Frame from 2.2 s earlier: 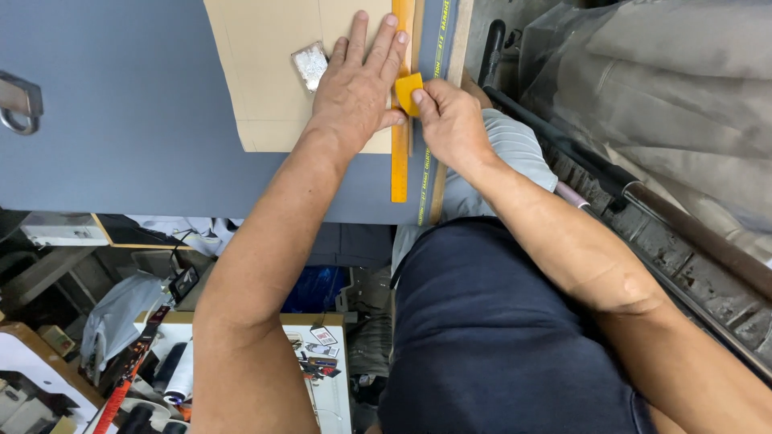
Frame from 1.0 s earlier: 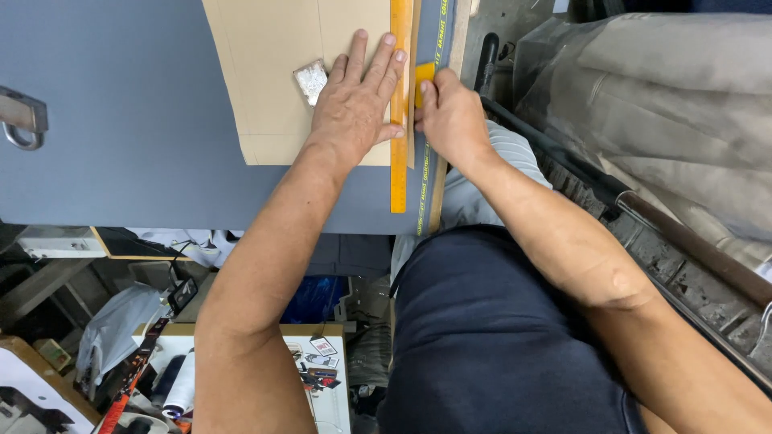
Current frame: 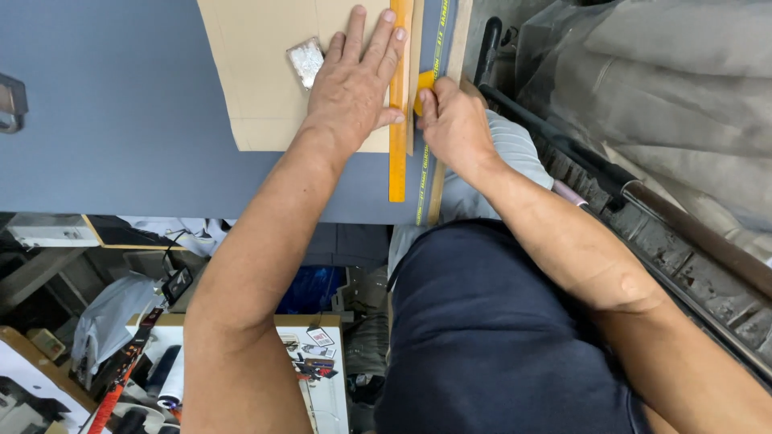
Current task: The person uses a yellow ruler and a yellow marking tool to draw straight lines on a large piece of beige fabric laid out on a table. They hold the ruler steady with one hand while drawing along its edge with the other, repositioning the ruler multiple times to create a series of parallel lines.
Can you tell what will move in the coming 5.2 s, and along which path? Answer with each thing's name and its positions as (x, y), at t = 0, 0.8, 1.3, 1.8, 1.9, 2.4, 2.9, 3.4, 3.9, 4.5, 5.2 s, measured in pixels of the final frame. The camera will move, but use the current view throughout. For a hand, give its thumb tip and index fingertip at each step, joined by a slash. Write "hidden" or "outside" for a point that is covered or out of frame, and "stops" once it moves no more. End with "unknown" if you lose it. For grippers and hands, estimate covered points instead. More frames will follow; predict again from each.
yellow ruler: (398, 90) (396, 93) (397, 92) (395, 95) (396, 95) (395, 97) (389, 101) (364, 105) (355, 112) (342, 121) (304, 106)
yellow tailor's chalk: (426, 89) (423, 179) (426, 115) (430, 115) (431, 119) (418, 133) (438, 135) (454, 77) (499, 16) (385, 79) (386, 116)
left hand: (403, 114)/(400, 29) (402, 112)/(400, 26) (405, 114)/(400, 28) (405, 113)/(401, 25) (404, 113)/(402, 25) (402, 126)/(399, 27) (391, 126)/(390, 38) (394, 145)/(388, 147) (375, 155)/(371, 154) (364, 191)/(356, 195) (382, 123)/(367, 126)
right hand: (425, 88)/(429, 104) (429, 169)/(436, 190) (429, 114)/(434, 132) (435, 117)/(435, 129) (436, 120)/(436, 132) (420, 137)/(431, 148) (445, 134)/(453, 149) (460, 73)/(458, 89) (504, 14)/(506, 36) (384, 83)/(387, 77) (395, 109)/(395, 98)

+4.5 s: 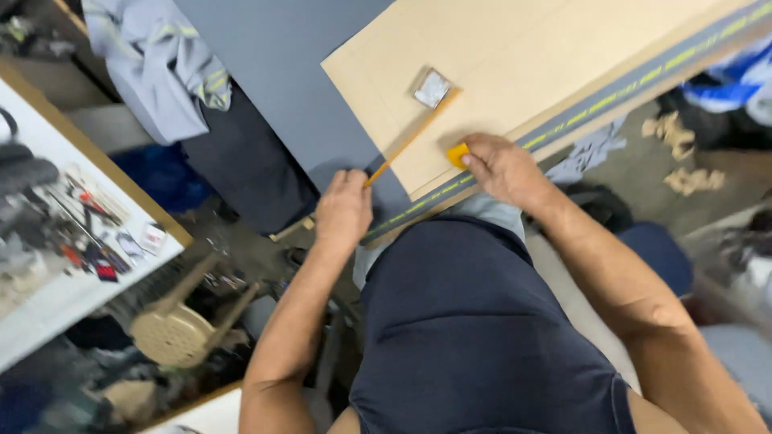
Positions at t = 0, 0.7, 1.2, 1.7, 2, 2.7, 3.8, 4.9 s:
yellow ruler: (408, 141) (412, 113) (397, 116) (368, 126) (367, 129) (374, 139) (369, 125) (383, 123)
yellow tailor's chalk: (460, 156) (441, 173) (376, 214) (425, 215) (424, 217) (383, 204) (396, 194) (406, 209)
left hand: (369, 190)/(362, 186) (443, 176)/(422, 163) (379, 217)/(378, 208) (420, 221)/(419, 214) (419, 224)/(418, 215) (386, 213)/(386, 213) (398, 196)/(401, 213) (408, 219)/(406, 233)
right hand: (459, 157)/(459, 155) (450, 175)/(452, 169) (402, 155)/(381, 86) (397, 165)/(352, 98) (395, 166)/(351, 100) (393, 170)/(349, 100) (395, 166)/(350, 97) (408, 163)/(360, 92)

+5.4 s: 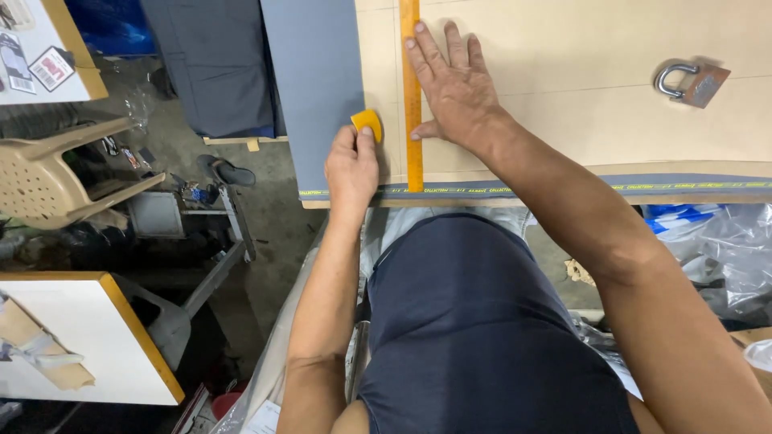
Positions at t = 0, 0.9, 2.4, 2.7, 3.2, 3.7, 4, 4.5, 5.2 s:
yellow ruler: (413, 88) (406, 96) (406, 90) (407, 79) (406, 86) (405, 92) (408, 78) (404, 76) (405, 41)
yellow tailor's chalk: (368, 125) (361, 112) (383, 122) (389, 98) (384, 12) (383, 200) (361, 100) outside (304, 2)
left hand: (363, 130)/(366, 148) (357, 116)/(366, 129) (384, 131)/(376, 146) (390, 107)/(380, 123) (384, 27)/(377, 43) (379, 207)/(368, 212) (364, 109)/(363, 130) outside/(376, 5) (294, 11)/(292, 21)
right hand: (412, 140)/(410, 41) (404, 140)/(404, 44) (405, 138)/(405, 38) (406, 133)/(403, 36) (406, 135)/(404, 38) (404, 137)/(401, 36) (409, 139)/(405, 38) (403, 137)/(402, 41) (360, 79)/(436, 13)

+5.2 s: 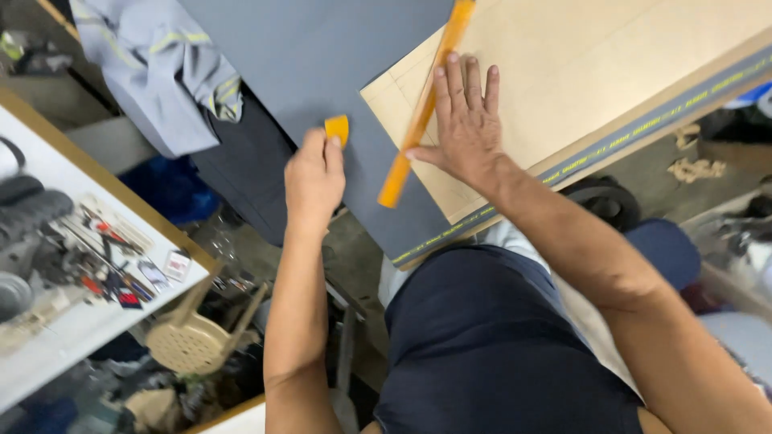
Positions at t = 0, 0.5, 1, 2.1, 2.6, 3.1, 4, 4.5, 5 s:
yellow ruler: (426, 104) (419, 76) (405, 85) (408, 84) (408, 87) (418, 77) (419, 77) (436, 68) (451, 50)
yellow tailor's chalk: (337, 130) (378, 62) (383, 75) (377, 75) (403, 63) (377, 63) (414, 47) (431, 30) (435, 32)
left hand: (334, 142)/(334, 149) (368, 67)/(363, 78) (371, 72)/(361, 87) (370, 74)/(359, 87) (389, 73)/(374, 79) (363, 61)/(354, 70) (406, 55)/(388, 60) (423, 36)/(404, 52) (427, 34)/(410, 49)
right hand: (405, 155)/(440, 66) (371, 107)/(452, 52) (372, 108)/(452, 50) (374, 106)/(454, 49) (376, 109)/(453, 50) (376, 107)/(455, 47) (378, 109)/(452, 49) (388, 99)/(466, 41) (412, 84)/(494, 16)

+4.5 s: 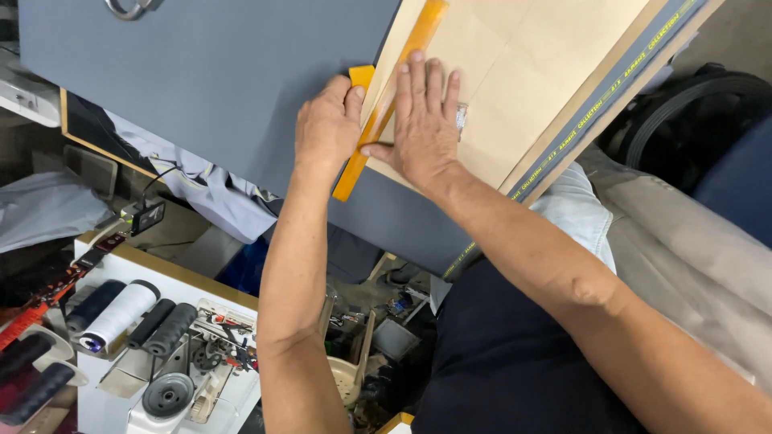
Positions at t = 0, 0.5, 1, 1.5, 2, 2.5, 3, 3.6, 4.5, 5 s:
yellow ruler: (387, 102) (393, 80) (399, 68) (403, 64) (404, 61) outside outside outside outside outside
yellow tailor's chalk: (361, 78) (366, 78) (372, 65) (396, 11) outside outside outside (402, 7) outside outside
left hand: (355, 88)/(349, 108) (358, 85)/(353, 102) (364, 74)/(353, 92) (386, 23)/(374, 45) (398, 5)/(384, 28) outside/(385, 20) outside/(386, 19) (395, 14)/(379, 32) outside outside
right hand: (359, 150)/(402, 64) (373, 126)/(417, 28) (375, 127)/(419, 28) (374, 128)/(421, 30) (376, 125)/(419, 31) (423, 32)/outside (418, 29)/outside (419, 31)/outside outside outside

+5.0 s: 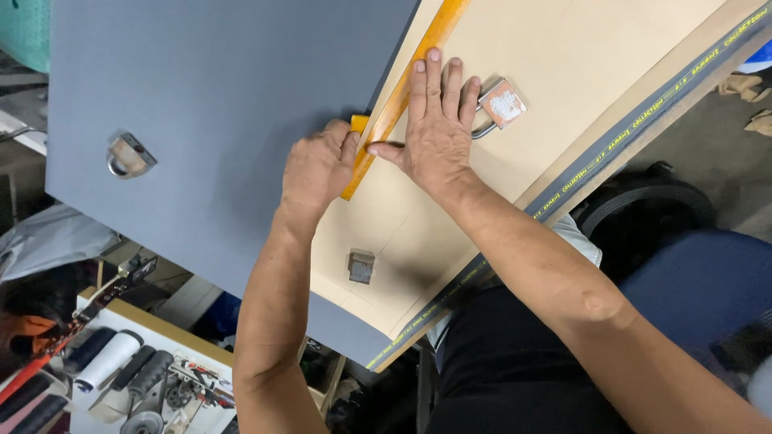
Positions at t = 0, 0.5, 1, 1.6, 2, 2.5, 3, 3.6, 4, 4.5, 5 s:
yellow ruler: (401, 99) (400, 100) (402, 100) (442, 37) (447, 16) (453, 8) outside outside outside outside outside
yellow tailor's chalk: (359, 124) (373, 97) (350, 147) (399, 44) (405, 35) outside outside outside outside outside outside
left hand: (352, 136)/(344, 144) (363, 107)/(354, 118) (343, 152)/(331, 158) (391, 57)/(381, 68) (397, 46)/(385, 62) outside outside outside outside outside outside
right hand: (366, 149)/(421, 62) (369, 152)/(422, 63) (369, 150)/(423, 60) (404, 93)/outside (417, 68)/outside (418, 69)/outside (418, 71)/outside outside outside outside outside

